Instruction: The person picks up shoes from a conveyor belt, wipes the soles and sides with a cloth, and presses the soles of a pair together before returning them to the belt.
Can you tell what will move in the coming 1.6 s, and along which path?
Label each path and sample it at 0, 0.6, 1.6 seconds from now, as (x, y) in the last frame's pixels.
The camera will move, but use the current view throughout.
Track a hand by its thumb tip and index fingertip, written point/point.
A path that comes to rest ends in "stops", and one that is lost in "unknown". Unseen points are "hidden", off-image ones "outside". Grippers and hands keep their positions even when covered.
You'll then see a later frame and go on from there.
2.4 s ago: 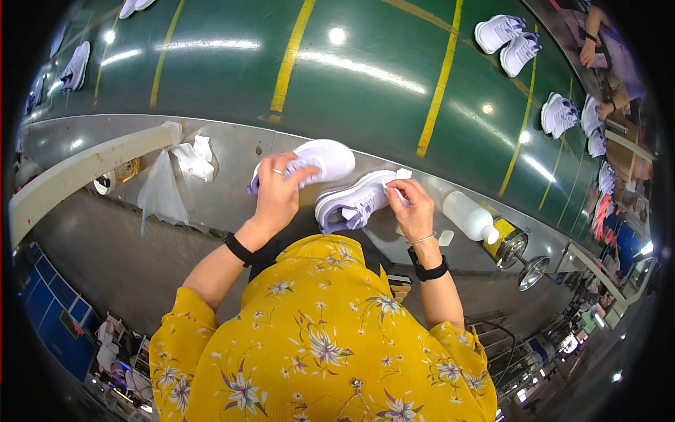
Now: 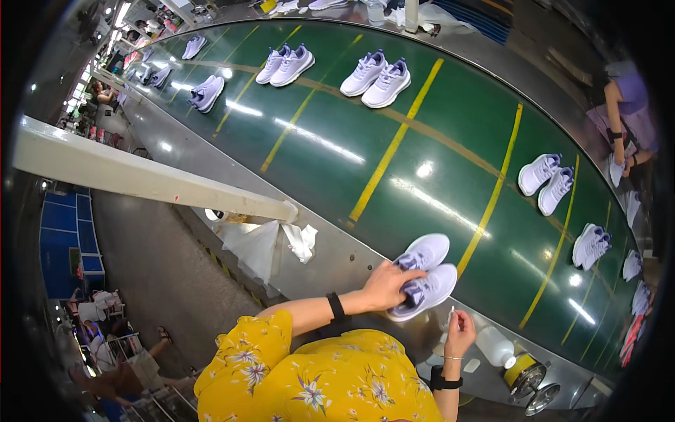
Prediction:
white and lavender sneaker: (421, 256) (412, 145) (394, 151)
white and lavender sneaker: (426, 291) (439, 178) (427, 182)
small white cloth: (450, 315) (444, 313) (442, 296)
left hand: (404, 292)/(426, 276) (419, 174)/(427, 162) (377, 96)/(383, 74)
right hand: (451, 313)/(452, 311) (447, 310)/(447, 310) (447, 291)/(448, 289)

